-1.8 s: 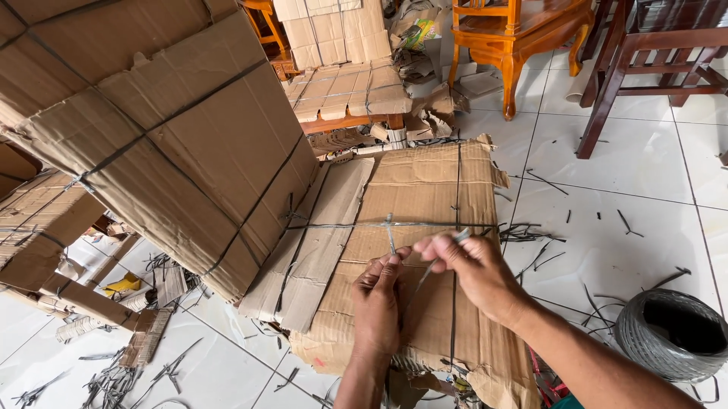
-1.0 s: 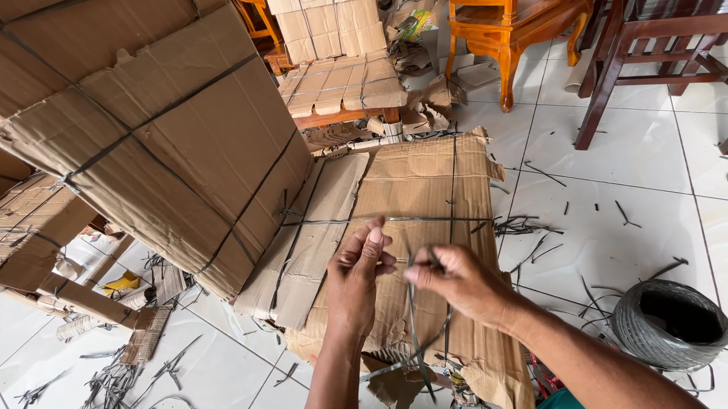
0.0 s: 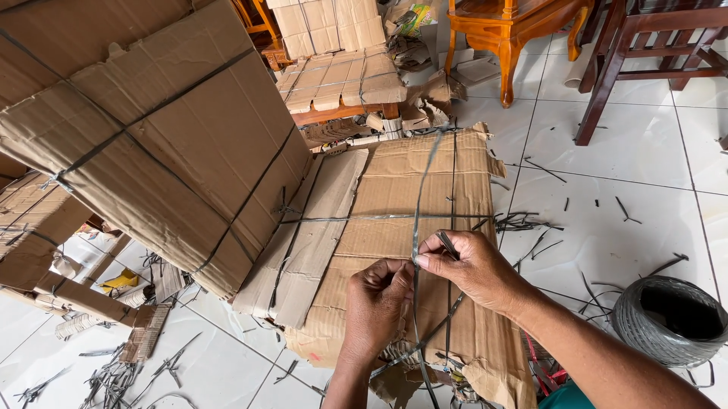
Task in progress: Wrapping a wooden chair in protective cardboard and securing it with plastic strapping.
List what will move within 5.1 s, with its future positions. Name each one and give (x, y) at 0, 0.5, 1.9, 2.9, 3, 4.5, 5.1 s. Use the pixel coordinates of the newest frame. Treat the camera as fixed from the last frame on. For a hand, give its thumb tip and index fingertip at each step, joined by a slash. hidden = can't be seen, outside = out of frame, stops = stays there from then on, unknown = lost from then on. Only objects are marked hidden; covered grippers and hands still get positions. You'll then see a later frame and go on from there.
small metal cutting blade: (447, 244) (441, 252) (436, 256) (439, 252) (439, 252) (434, 260) (433, 260)
left hand: (410, 270)/(418, 275) (406, 268)/(405, 261) (406, 271)/(411, 262) (408, 273)/(390, 247) (410, 271)/(391, 248) (409, 272)/(410, 271) (408, 271)/(409, 264)

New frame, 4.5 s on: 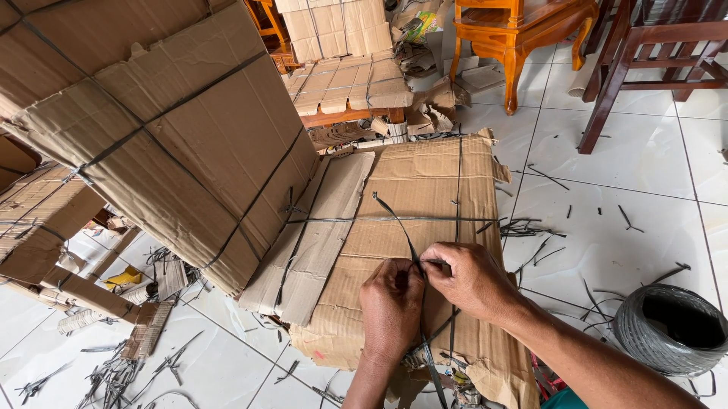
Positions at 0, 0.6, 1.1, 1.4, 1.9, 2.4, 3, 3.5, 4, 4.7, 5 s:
length of grey plastic strapping: (419, 267) (418, 265) (419, 266) (418, 266) (421, 267) (422, 259) (417, 234) (429, 236) (427, 240) (441, 240) (410, 227)
small metal cutting blade: (439, 264) (438, 263) (437, 264) (438, 261) (435, 262) hidden hidden hidden (508, 211) (486, 221) (474, 213)
left hand: (414, 275)/(415, 274) (414, 274)/(414, 267) (412, 278)/(414, 274) (412, 276)/(414, 274) (413, 279)/(417, 278) (407, 269)/(411, 272) (287, 298)/(294, 295) (238, 358)/(240, 365) (195, 366)/(185, 375) (435, 240)/(442, 253) (404, 223)/(411, 229)
right hand: (431, 271)/(430, 269) (430, 273)/(431, 271) (430, 273)/(430, 271) (431, 273)/(428, 264) (431, 274)/(433, 269) (437, 251)/(437, 251) (468, 227)/(466, 224) (487, 213)/(485, 205) (483, 217)/(483, 215) (463, 221)/(459, 231) (508, 178)/(482, 197)

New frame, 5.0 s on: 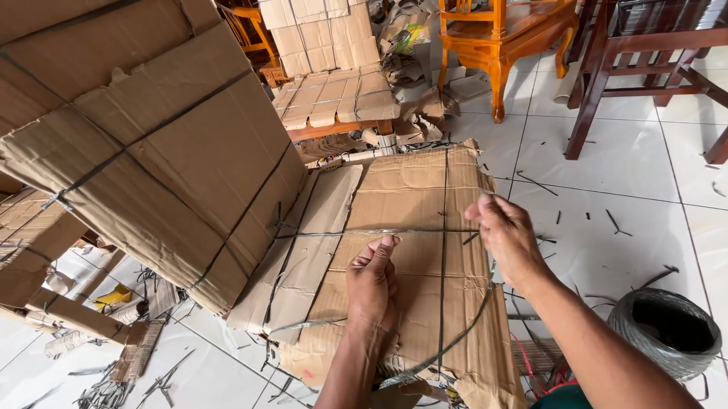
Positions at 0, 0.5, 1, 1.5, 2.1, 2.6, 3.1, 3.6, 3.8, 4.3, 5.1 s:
length of grey plastic strapping: (394, 240) (420, 240) (408, 236) (407, 255) (404, 242) (424, 269) (422, 254) (417, 253) (418, 252) (410, 246) (407, 247)
small metal cutting blade: (456, 225) (436, 212) (434, 215) (431, 219) hidden hidden hidden hidden hidden hidden hidden
left hand: (388, 236)/(395, 242) (418, 248)/(420, 255) (410, 233)/(420, 225) (404, 237)/(412, 236) (412, 244)/(423, 252) (432, 256)/(433, 274) (425, 251)/(423, 259) (417, 250)/(416, 263) (417, 248)/(412, 258) (412, 252)/(415, 259) (405, 246)/(411, 254)
right hand: (488, 189)/(464, 208) (439, 213)/(419, 223) (413, 235)/(406, 260) (427, 230)/(418, 204) (419, 254)/(405, 214) (427, 256)/(424, 259) (428, 244)/(427, 250) (421, 247)/(425, 254) (428, 238)/(431, 255) (418, 244)/(420, 254) (419, 253)/(417, 262)

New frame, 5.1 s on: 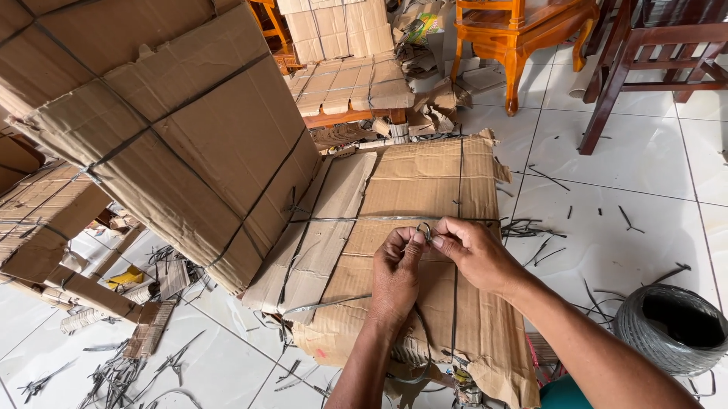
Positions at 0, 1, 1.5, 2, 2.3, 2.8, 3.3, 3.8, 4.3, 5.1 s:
length of grey plastic strapping: (424, 234) (427, 243) (426, 242) (428, 240) (430, 244) (431, 246) (433, 252) (434, 251) (429, 247) (440, 237)
left hand: (422, 232)/(428, 241) (436, 249)/(433, 253) (429, 246)/(413, 239) (426, 239)/(400, 228) (423, 241)/(405, 229) (423, 242)/(406, 232) (426, 243)/(409, 237) (422, 241)/(405, 237) (422, 239)/(409, 235) (440, 252)/(441, 253)
right hand: (435, 241)/(433, 249) (436, 243)/(433, 225) (440, 246)/(439, 213) (437, 246)/(439, 213) (435, 244)/(439, 224) (438, 247)/(431, 240) (440, 246)/(438, 247) (445, 245)/(440, 237) (441, 242)/(442, 246) (452, 224)/(455, 233)

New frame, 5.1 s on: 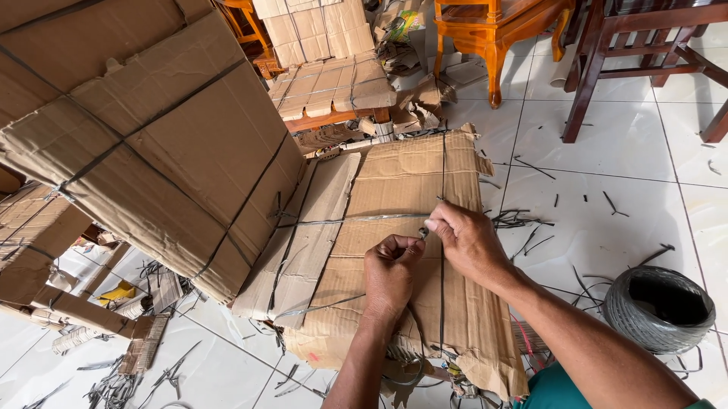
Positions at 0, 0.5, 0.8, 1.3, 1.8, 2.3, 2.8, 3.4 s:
cardboard-wrapped wooden chair: (314, 223) (314, 223) (314, 223) (314, 223) (314, 223) (314, 223) (313, 224) (284, 239)
length of grey plastic strapping: (422, 233) (420, 225) (401, 234) (419, 220) (391, 234) (375, 230) (388, 235) (333, 268)
left hand: (423, 247)/(424, 248) (414, 241)/(417, 243) (396, 228)/(395, 229) (351, 260)/(351, 265) (230, 317)/(234, 322) (320, 349)/(334, 352) (362, 314)/(382, 316) (248, 348)/(266, 331)
right hand: (433, 219)/(436, 228) (439, 208)/(438, 209) (391, 278)/(393, 262) (486, 185)/(482, 201) (509, 189)/(505, 195) (470, 207)/(479, 209) (472, 207)/(469, 216) (414, 290)/(406, 314)

